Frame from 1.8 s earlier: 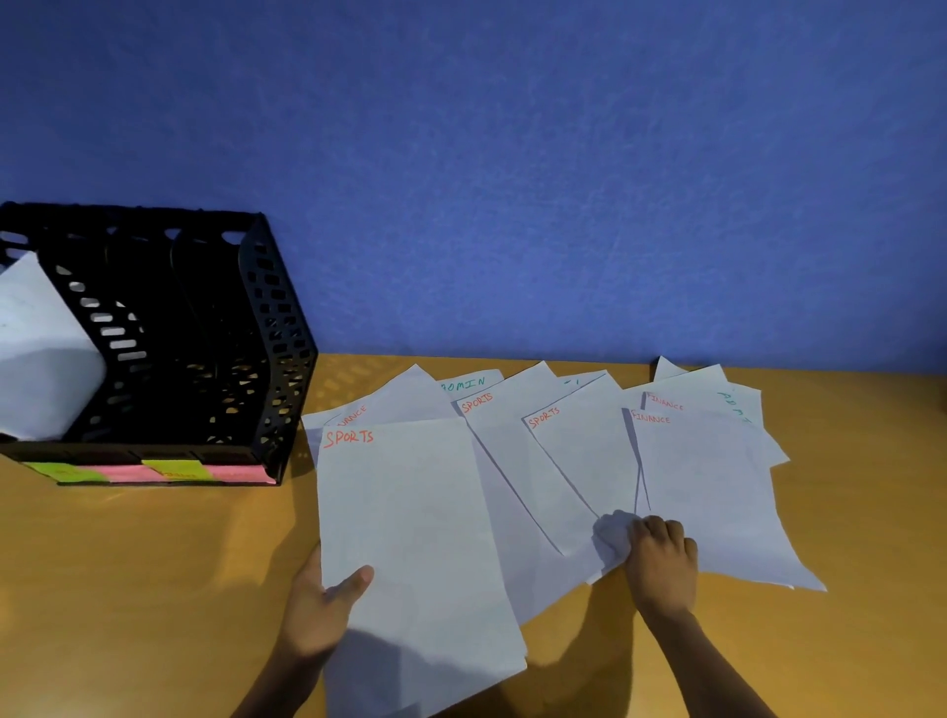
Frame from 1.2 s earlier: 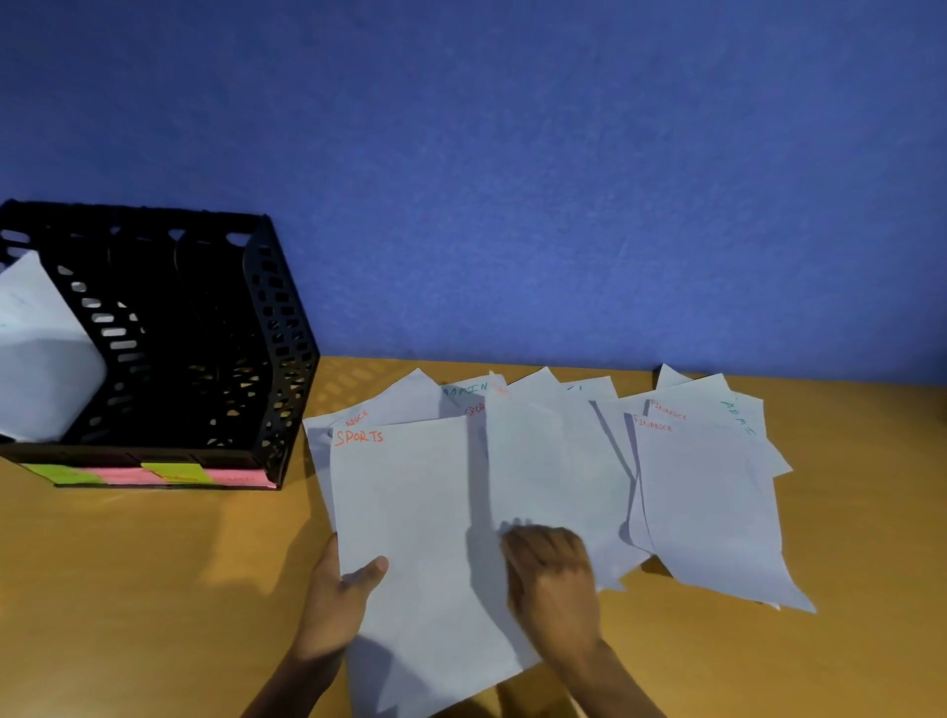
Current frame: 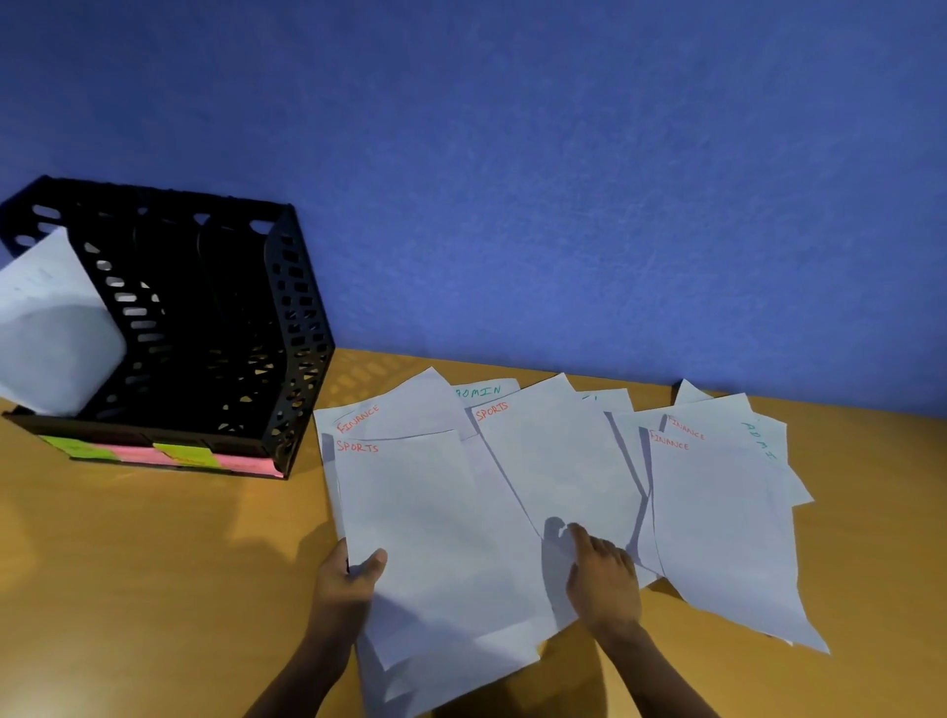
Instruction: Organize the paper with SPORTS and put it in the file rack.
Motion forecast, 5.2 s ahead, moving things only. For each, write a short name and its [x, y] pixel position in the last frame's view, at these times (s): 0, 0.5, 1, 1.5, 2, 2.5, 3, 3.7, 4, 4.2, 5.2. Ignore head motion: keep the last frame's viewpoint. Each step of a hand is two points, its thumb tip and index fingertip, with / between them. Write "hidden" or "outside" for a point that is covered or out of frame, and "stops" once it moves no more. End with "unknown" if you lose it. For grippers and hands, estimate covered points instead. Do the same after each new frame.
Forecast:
stack of SPORTS papers: [432, 557] [403, 563] [430, 556] [435, 566] [452, 455] [446, 495] [433, 496] [266, 474] [172, 459] [137, 431] outside
sheet marked SPORTS: [559, 466] [462, 512] [436, 535] hidden hidden hidden hidden hidden hidden hidden hidden
left hand: [382, 554]/[378, 529] [376, 537]/[384, 531] [387, 568]/[384, 538] [384, 562]/[381, 508] [378, 503]/[375, 471] [406, 525]/[379, 486] [375, 493]/[343, 460] [367, 507]/[350, 476] [203, 494]/[221, 469] [98, 490]/[168, 455] outside
right hand: [578, 569]/[569, 532] [438, 592]/[411, 574] [390, 622]/[386, 597] [475, 548]/[478, 525] [489, 496]/[501, 482] [474, 515]/[482, 490] [478, 501]/[482, 488] [314, 519]/[298, 493] [210, 543]/[204, 492] [161, 565]/[135, 485] [241, 519]/[251, 447]

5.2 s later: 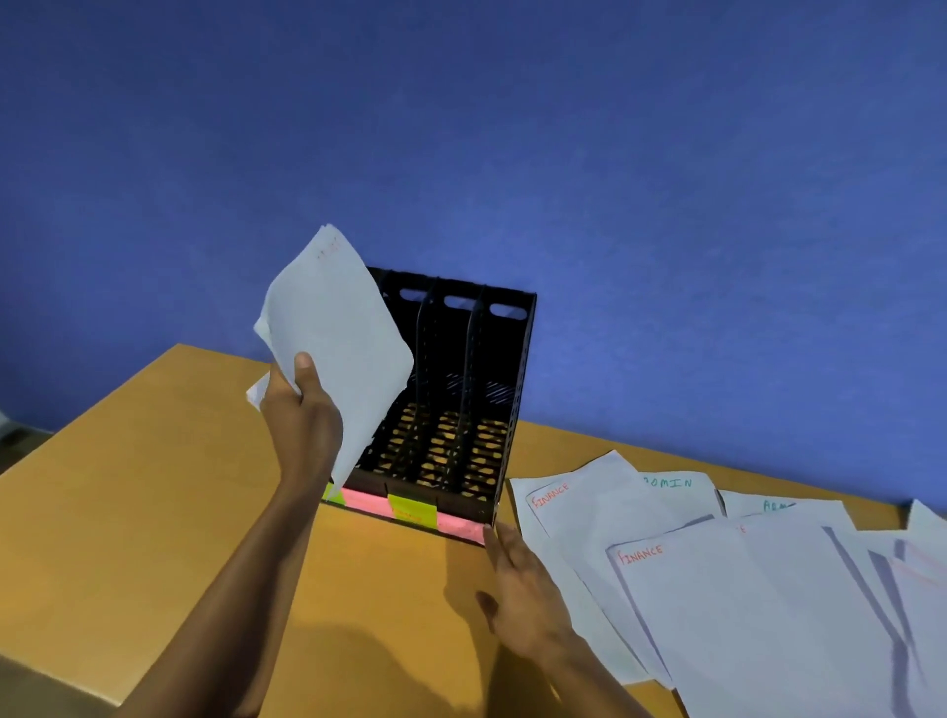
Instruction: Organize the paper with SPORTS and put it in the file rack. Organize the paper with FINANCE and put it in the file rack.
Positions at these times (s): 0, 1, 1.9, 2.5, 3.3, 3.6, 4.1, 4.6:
stack of SPORTS papers: [337, 340] [389, 391] [361, 403] stops
stack of FINANCE papers: [732, 629] [732, 629] [732, 629] [732, 629] [862, 688] [813, 667] [764, 674] [729, 679]
sheet marked FINANCE: [599, 518] [599, 518] [599, 518] [616, 545] [640, 554] [667, 580] [724, 640] [733, 679]
left hand: [298, 355]/[316, 358] [401, 417]/[389, 408] [573, 603]/[561, 582] [657, 655]/[631, 646] [621, 616]/[625, 627] [623, 567]/[633, 578] [658, 629]/[664, 601] outside
right hand: [473, 585]/[486, 513] [468, 581]/[494, 501] outside/[837, 711] outside outside outside outside outside

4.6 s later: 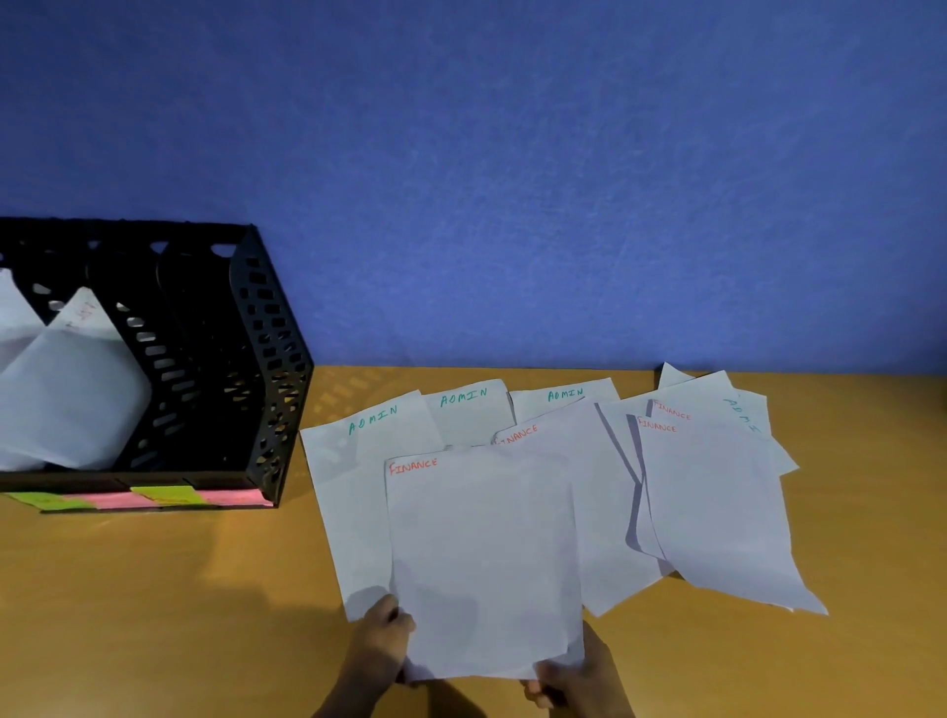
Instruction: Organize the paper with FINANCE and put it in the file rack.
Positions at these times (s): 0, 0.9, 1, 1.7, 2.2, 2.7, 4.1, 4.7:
stack of FINANCE papers: [485, 563] [473, 565] [470, 572] [466, 565] [463, 566] [456, 574] [537, 508] [539, 533]
sheet marked FINANCE: [595, 496] [595, 496] [595, 496] [583, 490] [573, 483] [511, 481] [550, 501] hidden
pair of FINANCE sheets: [718, 508] [718, 508] [718, 508] [718, 508] [718, 508] [718, 508] [721, 507] [676, 506]
left hand: [402, 625]/[390, 632] [409, 651]/[405, 643] [396, 659]/[388, 645] [392, 637]/[401, 586] [408, 588]/[408, 566] [431, 576]/[438, 553] [488, 528]/[485, 510] [500, 551]/[500, 516]
right hand: [537, 673]/[537, 645] [537, 661]/[528, 625] [548, 676]/[540, 607] [602, 609]/[587, 552] [619, 581]/[593, 549] [530, 586]/[494, 537] [709, 565]/[709, 571] [681, 585]/[686, 566]

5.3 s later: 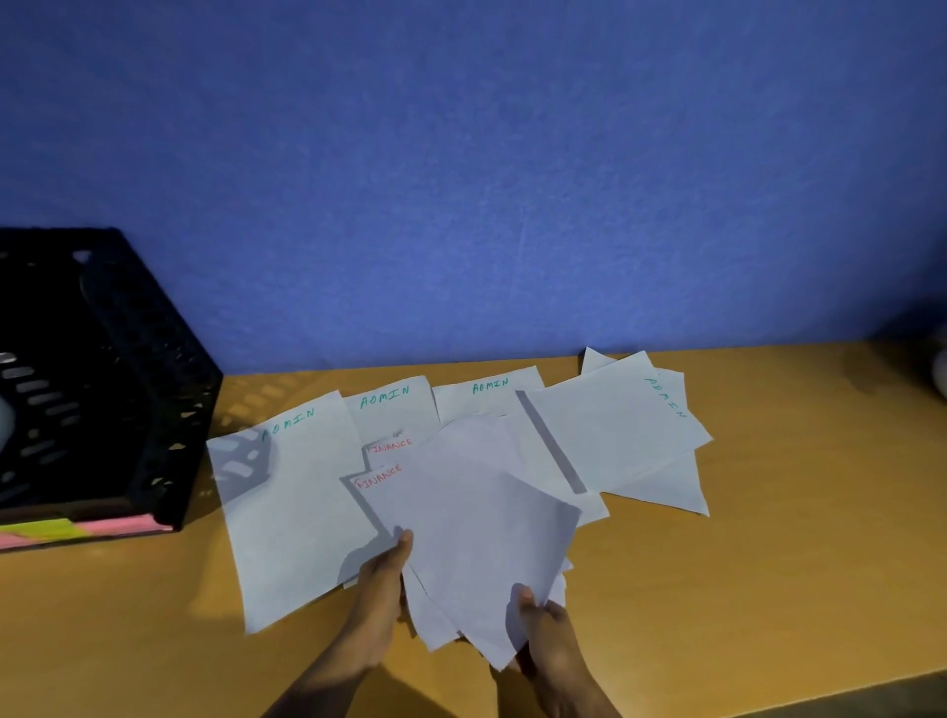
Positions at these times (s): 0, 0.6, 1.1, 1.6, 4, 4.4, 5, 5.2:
stack of FINANCE papers: [459, 540] [426, 561] [457, 549] [426, 549] outside outside [17, 364] [32, 385]
pair of FINANCE sheets: [473, 540] [530, 525] [463, 542] hidden hidden hidden hidden hidden
left hand: [413, 536]/[426, 547] [407, 561]/[388, 558] [418, 577]/[391, 554] [341, 598]/[345, 551] outside outside outside [27, 430]/outside
right hand: [513, 592]/[499, 608] [541, 589]/[523, 613] [446, 624]/[456, 687] [496, 555]/[495, 539] outside [88, 575]/[92, 495] [104, 576]/[95, 498] [106, 579]/[97, 500]

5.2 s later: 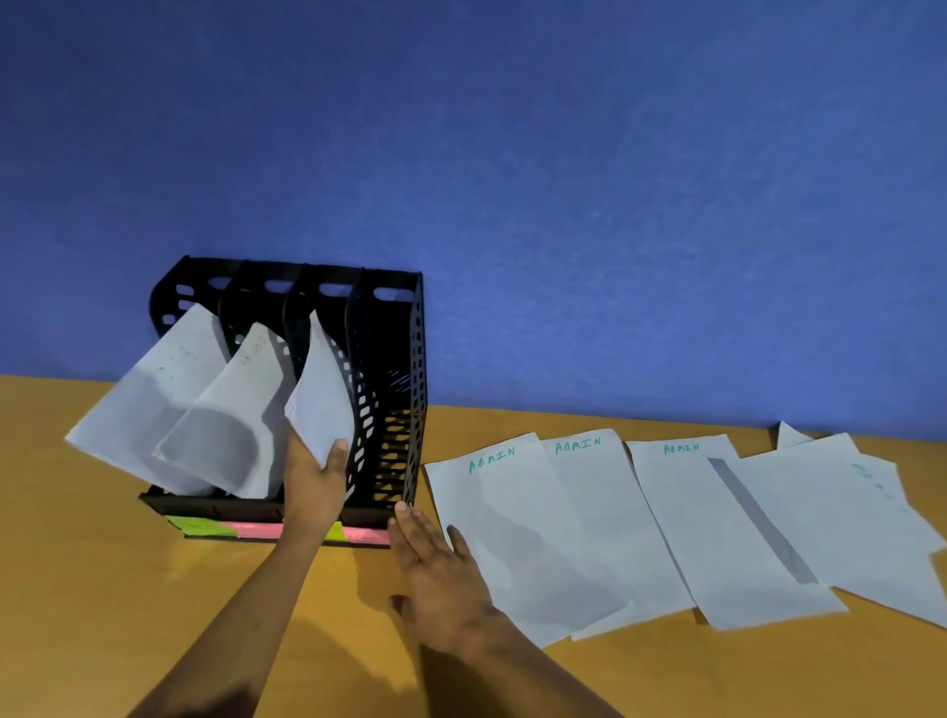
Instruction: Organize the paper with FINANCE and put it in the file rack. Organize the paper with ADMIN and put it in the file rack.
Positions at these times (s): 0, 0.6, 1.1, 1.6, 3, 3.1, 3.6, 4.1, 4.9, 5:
stack of FINANCE papers: [321, 397] [283, 425] stops
stack of ADMIN papers: [521, 533] [521, 533] [530, 532] [562, 560] [633, 561] [632, 561] [613, 562] [622, 571] [683, 614] [681, 624]
sheet marked ADMIN: [614, 521] [614, 521] [614, 521] [624, 502] [593, 488] hidden hidden hidden hidden hidden
sheet marked ADMIN: [718, 530] [718, 530] [718, 530] [718, 530] [636, 570] [618, 569] hidden hidden hidden hidden
left hand: [343, 439]/[307, 411] [483, 598]/[471, 590] [500, 618]/[464, 609] [543, 609]/[524, 593] [572, 562]/[561, 569] [580, 585]/[560, 577] [561, 587]/[555, 592] [570, 589]/[553, 575] [640, 598]/[619, 595] [637, 605]/[601, 600]
right hand: [393, 588]/[390, 511] [550, 610]/[558, 566] [629, 596]/[625, 577] [666, 612]/[659, 596] [653, 658]/[674, 670] [650, 656]/[660, 690] [680, 567]/[697, 559] [679, 599]/[675, 586] [829, 594]/[809, 613] [838, 584]/[816, 606]

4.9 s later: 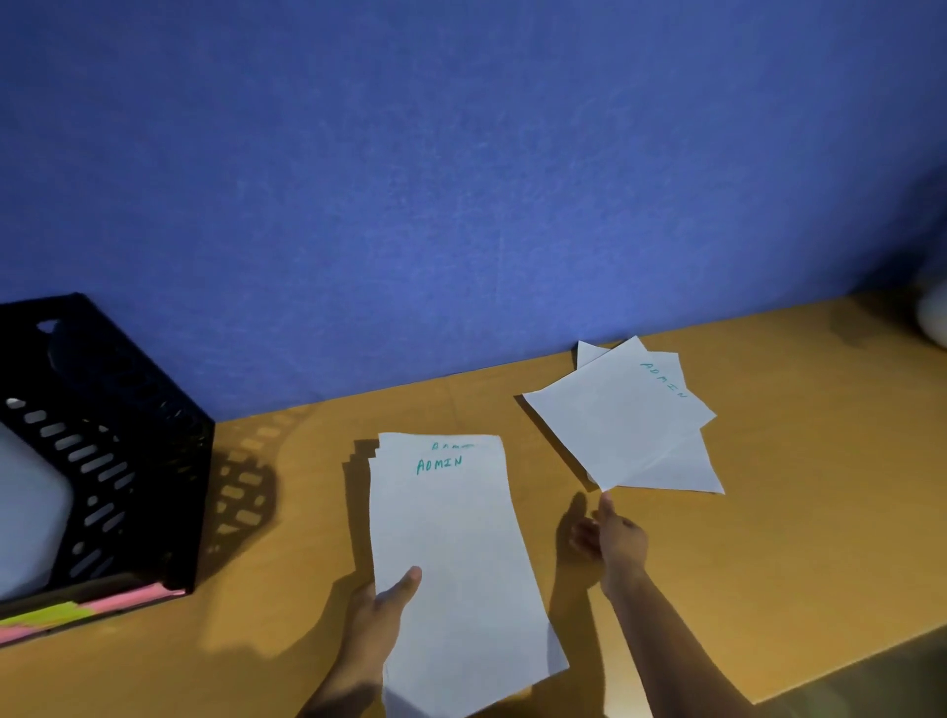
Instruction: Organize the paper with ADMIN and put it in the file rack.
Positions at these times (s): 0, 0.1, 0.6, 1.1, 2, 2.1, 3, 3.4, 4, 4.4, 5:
stack of ADMIN papers: [456, 570] [456, 579] [463, 574] [481, 568] [489, 556] [475, 564] [470, 565] [484, 563] [397, 489] [354, 522] [148, 524]
sheet marked ADMIN: [620, 410] [620, 409] [596, 428] [489, 533] [493, 534] [476, 542] hidden hidden hidden hidden hidden
sheet marked ADMIN: [681, 463] [681, 463] [681, 463] [681, 463] [598, 440] [569, 457] [533, 532] [504, 564] hidden hidden hidden
left hand: [417, 568]/[410, 567] [414, 576]/[395, 577] [415, 586]/[408, 575] [436, 555]/[437, 547] [460, 576]/[445, 548] [439, 557]/[433, 545] [439, 564]/[442, 561] [458, 580]/[435, 550] [337, 561]/[326, 524] [301, 566]/[283, 540] [203, 582]/[134, 511]
right hand: [601, 499]/[588, 521] [610, 486]/[594, 512] [598, 509]/[598, 523] [570, 605]/[583, 618] [582, 526]/[556, 494] [548, 564]/[519, 527] [540, 554]/[567, 503] [526, 555]/[548, 500] [443, 521]/[441, 490] [388, 541]/[390, 507] [216, 549]/[188, 545]

